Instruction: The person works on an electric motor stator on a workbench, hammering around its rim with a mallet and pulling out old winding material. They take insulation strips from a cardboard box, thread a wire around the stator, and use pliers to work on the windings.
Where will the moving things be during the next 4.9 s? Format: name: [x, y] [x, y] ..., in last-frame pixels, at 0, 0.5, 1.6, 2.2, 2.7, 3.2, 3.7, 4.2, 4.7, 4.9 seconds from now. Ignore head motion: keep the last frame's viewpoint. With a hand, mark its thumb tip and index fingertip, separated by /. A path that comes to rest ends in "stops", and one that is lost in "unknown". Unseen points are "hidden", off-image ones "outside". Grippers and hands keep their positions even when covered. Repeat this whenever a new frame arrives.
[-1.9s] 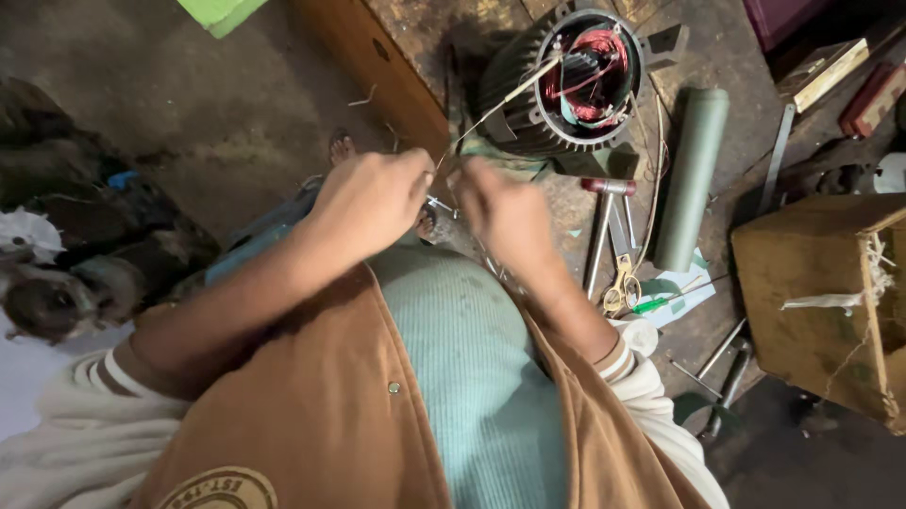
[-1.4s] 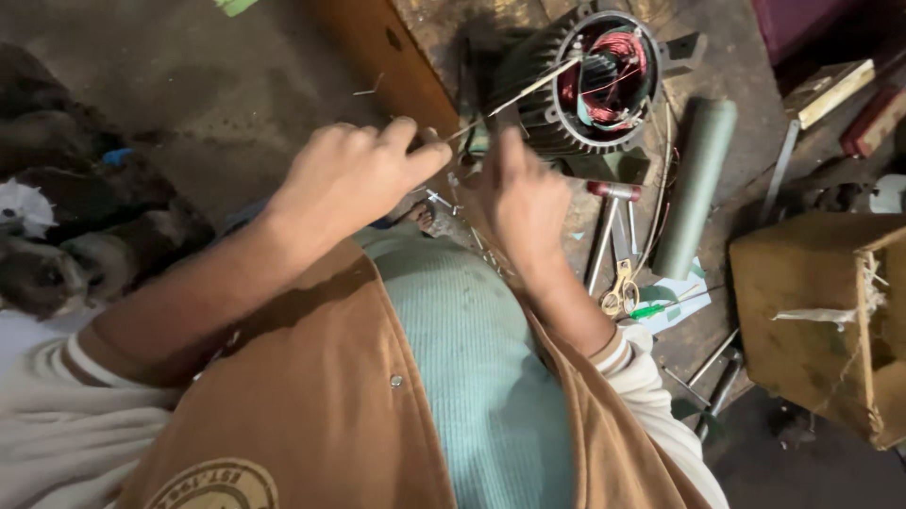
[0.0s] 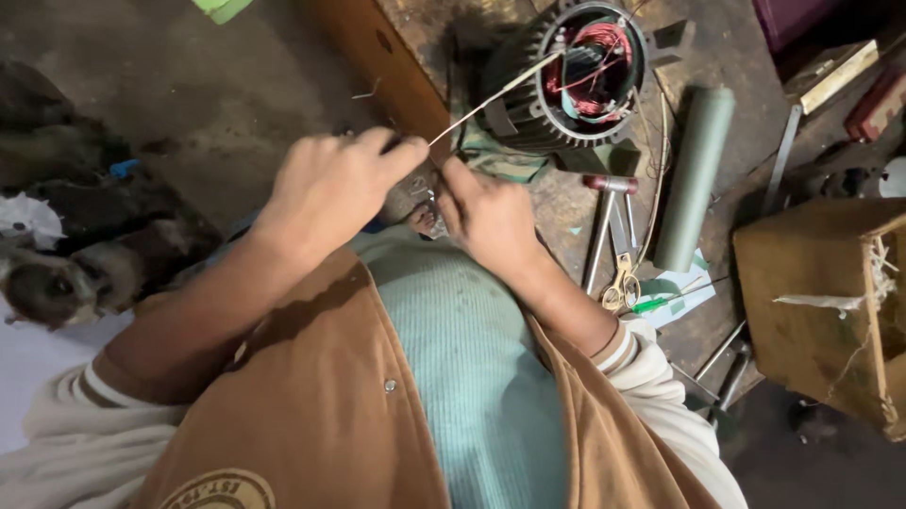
electric motor stator with copper windings: [583, 75] [583, 75] [579, 73] [620, 70] stops
small dark scraper blade: [440, 161] hidden [682, 159] [591, 227] [542, 116] [540, 122] [543, 127] [587, 140] [533, 132] [490, 155]
left hand: [382, 164]/[414, 141] [306, 98]/[327, 93] [539, 38]/outside outside [490, 80]/[490, 102] [494, 120]/[499, 127] [495, 153]/[512, 146] [519, 138]/[534, 157] [458, 165]/[472, 139] [451, 159]/[466, 136]
right hand: [463, 165]/[468, 154] [565, 206]/[564, 200] [678, 141]/[694, 157] [585, 224]/[578, 213] [528, 143]/[538, 134] [515, 153]/[528, 136] [518, 161]/[530, 139] [583, 157]/[593, 142] [515, 165]/[527, 146] [505, 166]/[518, 147]

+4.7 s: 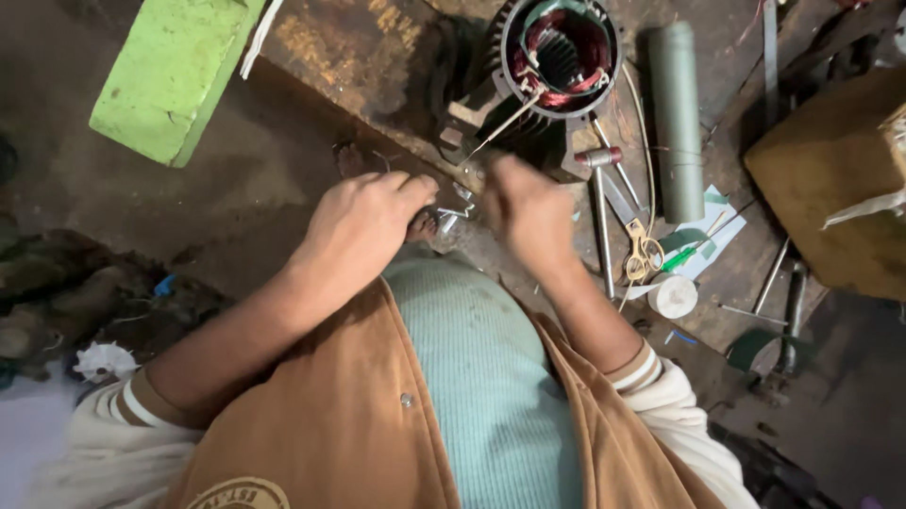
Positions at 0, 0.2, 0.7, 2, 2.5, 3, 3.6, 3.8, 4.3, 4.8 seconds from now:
small dark scraper blade: [484, 161] [451, 198] [447, 200] [502, 163] [462, 194] [458, 195] [469, 180] [476, 173] [486, 165] [482, 161]
left hand: [422, 222]/[426, 195] [415, 218]/[420, 194] [426, 218]/[426, 214] [458, 219]/[467, 208] [421, 219]/[438, 190] [419, 218]/[437, 191] [424, 196]/[443, 170] [424, 206]/[447, 187] [427, 211]/[432, 200] [416, 202]/[438, 186]
right hand: [479, 196]/[483, 176] [469, 201]/[474, 182] [472, 212]/[472, 188] [509, 181]/[508, 163] [474, 193]/[481, 169] [481, 192]/[483, 172] [496, 184]/[498, 158] [483, 188]/[487, 163] [481, 199]/[486, 185] [492, 190]/[491, 170]

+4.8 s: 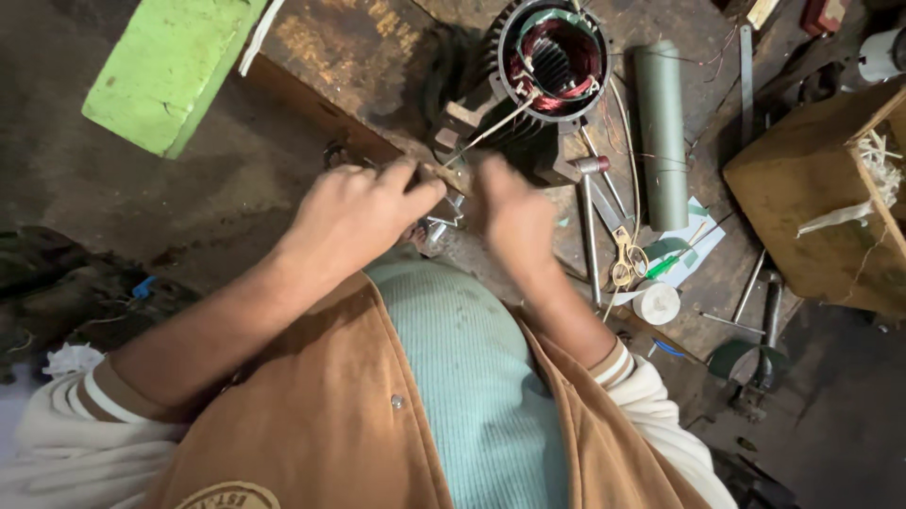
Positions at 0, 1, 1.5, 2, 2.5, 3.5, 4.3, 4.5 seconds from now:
small dark scraper blade: [474, 161] [528, 150] [491, 150] [498, 167] [449, 196] [461, 180] [566, 210] [577, 201]
left hand: [408, 198]/[430, 183] [424, 190]/[436, 180] [413, 204]/[424, 189] [437, 211]/[440, 200] [416, 199]/[423, 184] [420, 214]/[435, 193] [378, 12]/[367, 21] outside
right hand: [483, 190]/[482, 170] [516, 170]/[523, 149] [473, 189]/[479, 173] [500, 181]/[502, 169] [472, 198]/[476, 179] [462, 191]/[473, 178] [559, 213]/[561, 211] [584, 194]/[589, 188]

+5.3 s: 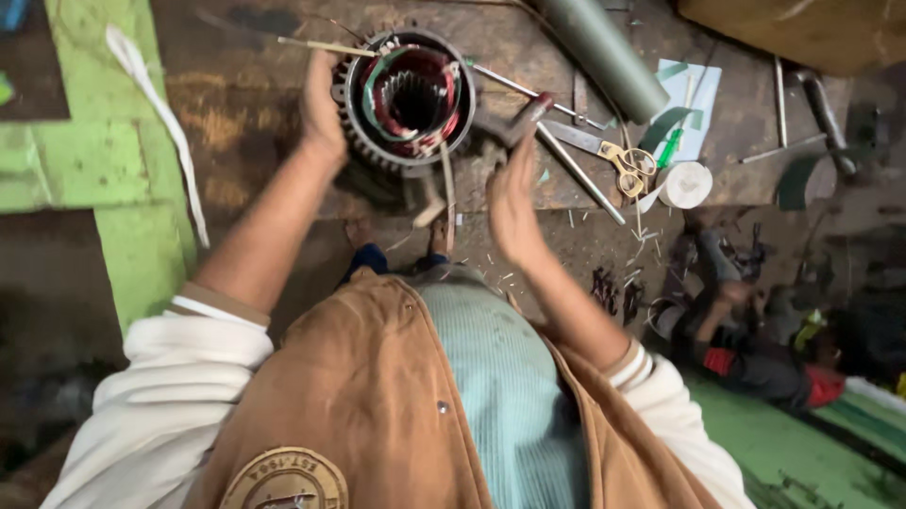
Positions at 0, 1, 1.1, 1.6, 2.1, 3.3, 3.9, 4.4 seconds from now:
electric motor stator with copper windings: [408, 105] [421, 127] stops
left hand: [324, 34]/[360, 31] [473, 245]/[498, 220] [480, 223]/[511, 196] [476, 203]/[475, 182] [471, 182]/[485, 170] [475, 175]/[482, 162] [470, 180]/[476, 167] [478, 182]/[476, 167]
right hand: [498, 168]/[530, 126] [568, 188]/[551, 153] [543, 219]/[528, 178] [457, 263]/[466, 267] [435, 264]/[448, 266] [488, 208]/[492, 185] [496, 210]/[499, 188] [508, 215]/[517, 201]

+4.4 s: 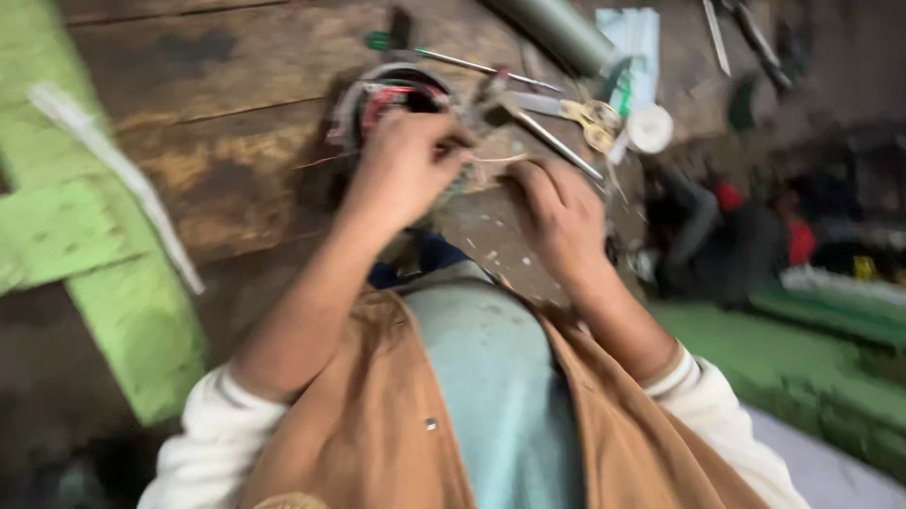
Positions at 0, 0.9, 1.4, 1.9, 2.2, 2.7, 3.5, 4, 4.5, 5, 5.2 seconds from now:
left hand: [471, 158]/[466, 143] [466, 140]/[469, 129] [465, 151]/[462, 133] [461, 161]/[463, 143] [456, 169]/[457, 150] [458, 166]/[462, 149] [460, 169]/[461, 154] [477, 162]/[480, 150] [531, 178]/[516, 143] [550, 178]/[532, 140] [551, 180]/[527, 143]
right hand: [505, 183]/[510, 168] [517, 159]/[515, 171] [507, 174]/[508, 160] [499, 188]/[502, 188] [485, 174]/[488, 179] [485, 177]/[485, 162] [492, 185]/[476, 192] [601, 176]/[599, 171] [605, 127]/[605, 120] [600, 125]/[598, 115] [604, 132]/[603, 122]

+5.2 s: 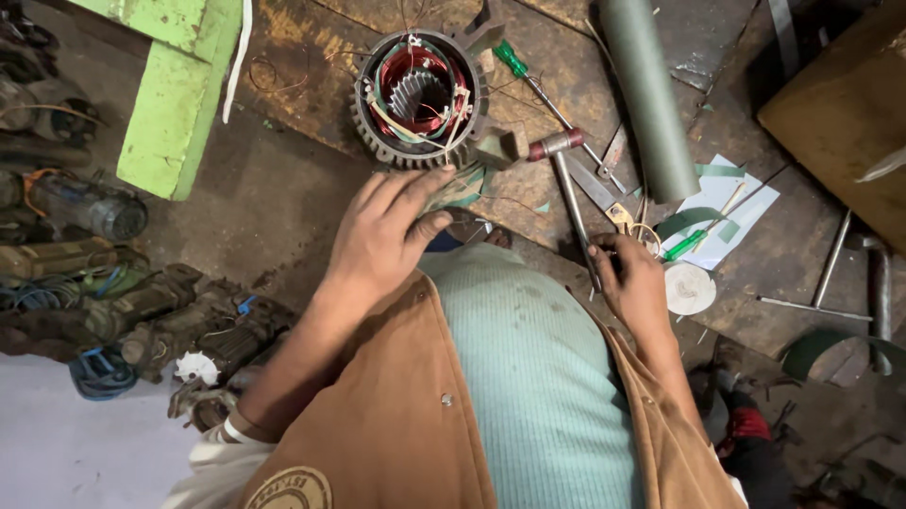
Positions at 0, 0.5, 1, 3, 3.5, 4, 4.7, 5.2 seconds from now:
red-handled pliers: hidden hidden hidden outside [623, 286] [482, 214] [468, 176] [477, 178]
left hand: [448, 217]/[446, 168] [386, 170]/[385, 142] [311, 133]/[318, 119] [368, 142]/[365, 125] [428, 189]/[444, 185] [420, 188]/[416, 176] [421, 186]/[421, 172] [427, 221]/[419, 217]
right hand: [593, 249]/[602, 242] [609, 274]/[620, 271] [623, 359]/[633, 363] outside/[869, 502] [600, 296]/[604, 296] [477, 249]/[499, 233] [461, 208]/[469, 190] [466, 205]/[481, 193]

